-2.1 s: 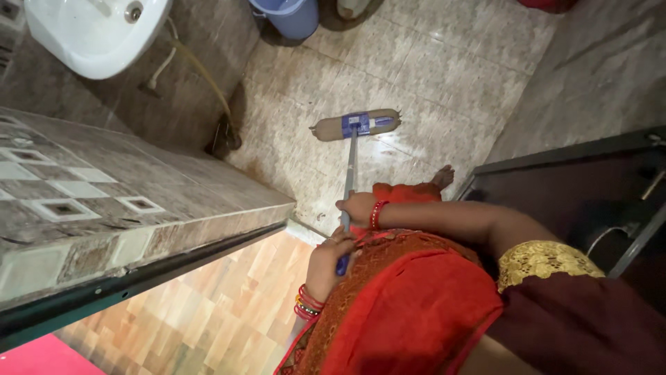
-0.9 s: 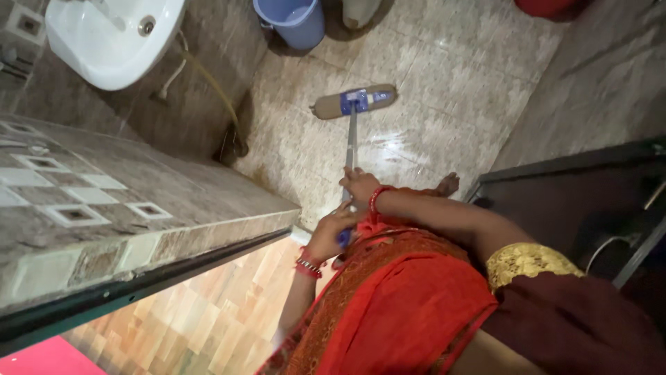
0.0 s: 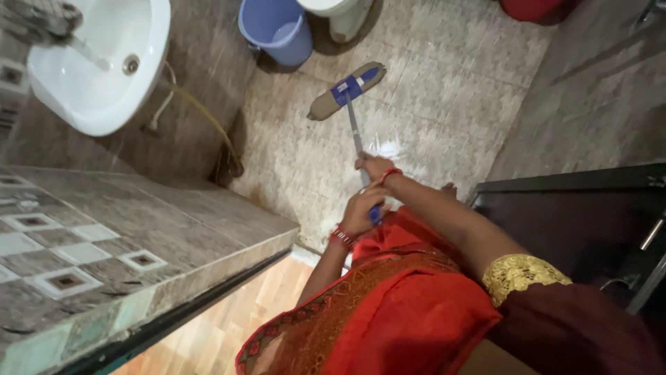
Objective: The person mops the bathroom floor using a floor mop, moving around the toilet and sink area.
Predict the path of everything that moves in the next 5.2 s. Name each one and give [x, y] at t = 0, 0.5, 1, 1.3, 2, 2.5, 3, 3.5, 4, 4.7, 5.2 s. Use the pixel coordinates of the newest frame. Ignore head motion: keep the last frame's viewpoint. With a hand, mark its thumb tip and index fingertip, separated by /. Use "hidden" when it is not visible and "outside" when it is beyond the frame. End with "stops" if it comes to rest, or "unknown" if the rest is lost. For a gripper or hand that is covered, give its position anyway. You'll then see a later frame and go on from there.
flat floor mop with grey and blue handle: [355, 130] [365, 159] [362, 197] [368, 153] [382, 159] [377, 195] [405, 108] [393, 161] [381, 182] [422, 109] [402, 188]
left hand: [388, 207]/[386, 201] [383, 250]/[381, 242] [362, 291]/[350, 291] [382, 245]/[377, 239] [390, 258]/[389, 246] [370, 293]/[364, 288] [426, 185]/[422, 175] [394, 259]/[392, 247] [379, 273]/[373, 266] [438, 203]/[432, 197] [384, 280]/[381, 268]
right hand: [363, 177]/[354, 166] [363, 214]/[358, 191] [357, 240]/[350, 229] [367, 199]/[358, 187] [371, 195]/[370, 192] [362, 236]/[360, 227] [392, 140]/[392, 143] [376, 196]/[375, 192] [367, 214]/[369, 211] [411, 153]/[408, 143] [379, 224]/[377, 208]

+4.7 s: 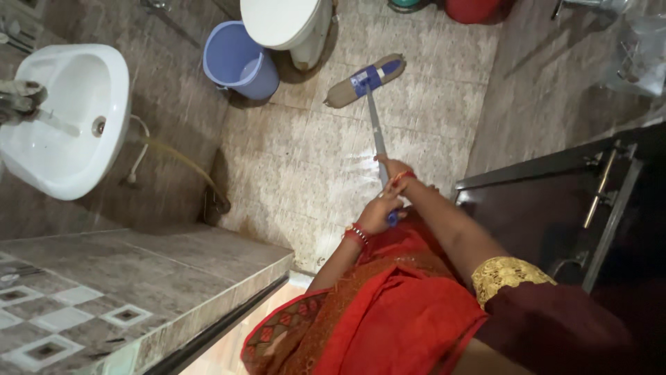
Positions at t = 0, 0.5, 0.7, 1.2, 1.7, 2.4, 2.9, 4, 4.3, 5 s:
flat floor mop with grey and blue handle: [376, 127] [368, 205] [370, 210] [388, 127] [393, 154] [384, 175] [403, 108] [381, 169] [402, 112] [391, 190]
left hand: [405, 214]/[398, 209] [357, 301]/[353, 289] [362, 304]/[357, 295] [407, 212]/[402, 209] [395, 249]/[391, 240] [375, 267]/[372, 260] [410, 185]/[405, 177] [374, 264]/[372, 257] [410, 197]/[402, 194] [366, 279]/[357, 274]
right hand: [375, 169]/[372, 160] [356, 243]/[352, 227] [360, 246]/[357, 236] [385, 166]/[376, 157] [379, 193]/[376, 185] [368, 216]/[369, 212] [394, 166]/[390, 141] [370, 224]/[367, 218] [391, 164]/[388, 152] [365, 235]/[364, 226]

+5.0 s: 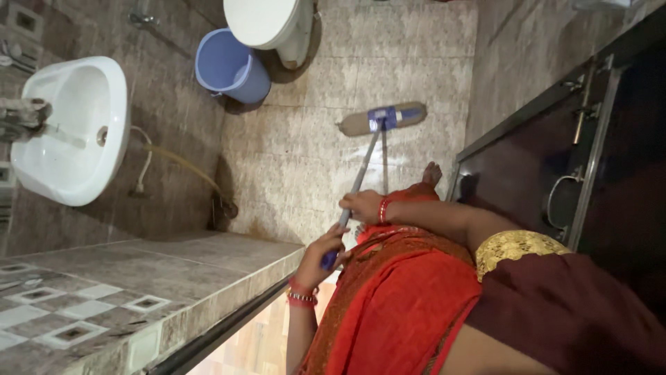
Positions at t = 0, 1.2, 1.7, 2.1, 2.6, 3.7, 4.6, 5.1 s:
flat floor mop with grey and blue handle: [365, 166] [379, 105] [361, 166] [364, 124] [380, 88] [381, 97] [356, 169] [344, 139]
left hand: [350, 254]/[341, 251] [383, 190]/[376, 186] [344, 259]/[337, 256] [357, 216]/[354, 212] [394, 181]/[392, 174] [374, 188]/[371, 184] [338, 265]/[333, 258] [349, 224]/[345, 218]
right hand: [349, 215]/[347, 207] [368, 171]/[366, 147] [347, 221]/[345, 212] [353, 181]/[350, 175] [382, 160]/[373, 136] [371, 157]/[366, 145] [342, 224]/[336, 217] [343, 193]/[340, 187]

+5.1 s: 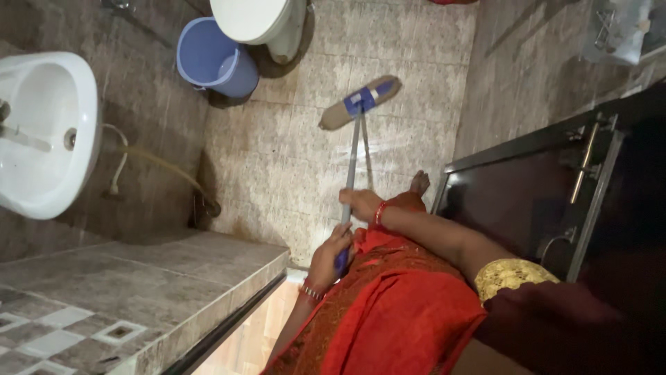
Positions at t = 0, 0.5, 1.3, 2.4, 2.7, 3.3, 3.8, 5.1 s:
flat floor mop with grey and blue handle: [353, 155] [352, 117] [317, 207] [302, 226] [298, 228] [292, 139] [293, 213] [298, 175]
left hand: [354, 249]/[350, 241] [365, 195]/[360, 188] [323, 293]/[323, 282] [310, 326]/[307, 320] [307, 328]/[304, 321] [341, 206]/[341, 195] [306, 309]/[302, 300] [329, 258]/[325, 249]
right hand: [346, 207]/[343, 201] [357, 181]/[343, 159] [326, 267]/[318, 258] [314, 286]/[302, 277] [314, 292]/[304, 283] [327, 205]/[312, 183] [307, 269]/[297, 259] [321, 236]/[305, 221]

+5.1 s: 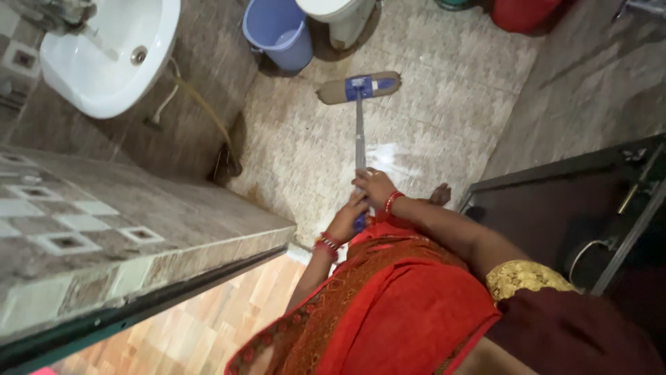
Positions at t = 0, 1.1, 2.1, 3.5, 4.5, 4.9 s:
flat floor mop with grey and blue handle: [360, 134] [376, 89] [363, 163] [362, 179] [378, 131] [360, 179]
left hand: [370, 219]/[369, 209] [399, 171]/[393, 164] [353, 245]/[344, 240] [348, 258]/[342, 253] [395, 211]/[394, 199] [348, 236]/[344, 243]
right hand: [363, 201]/[352, 182] [377, 143]/[370, 137] [351, 221]/[342, 210] [356, 216]/[350, 210] [383, 170]/[379, 163] [356, 209]/[351, 202]

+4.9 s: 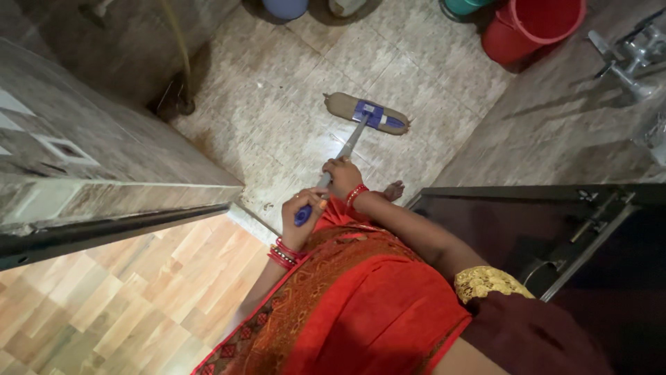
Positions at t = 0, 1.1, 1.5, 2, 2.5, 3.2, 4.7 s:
flat floor mop with grey and blue handle: [347, 149] [381, 111] [349, 156] [383, 100] [405, 106] [355, 154] [372, 154]
left hand: [325, 202]/[318, 208] [373, 197]/[369, 192] [320, 222]/[314, 224] [374, 166]/[365, 166] [396, 194]/[394, 187] [312, 208]/[311, 217] [322, 205]/[317, 212]
right hand: [327, 180]/[325, 171] [371, 152]/[364, 143] [326, 187]/[327, 181] [369, 137]/[362, 129] [389, 142]/[388, 129] [330, 189]/[327, 179] [339, 192]/[336, 180]

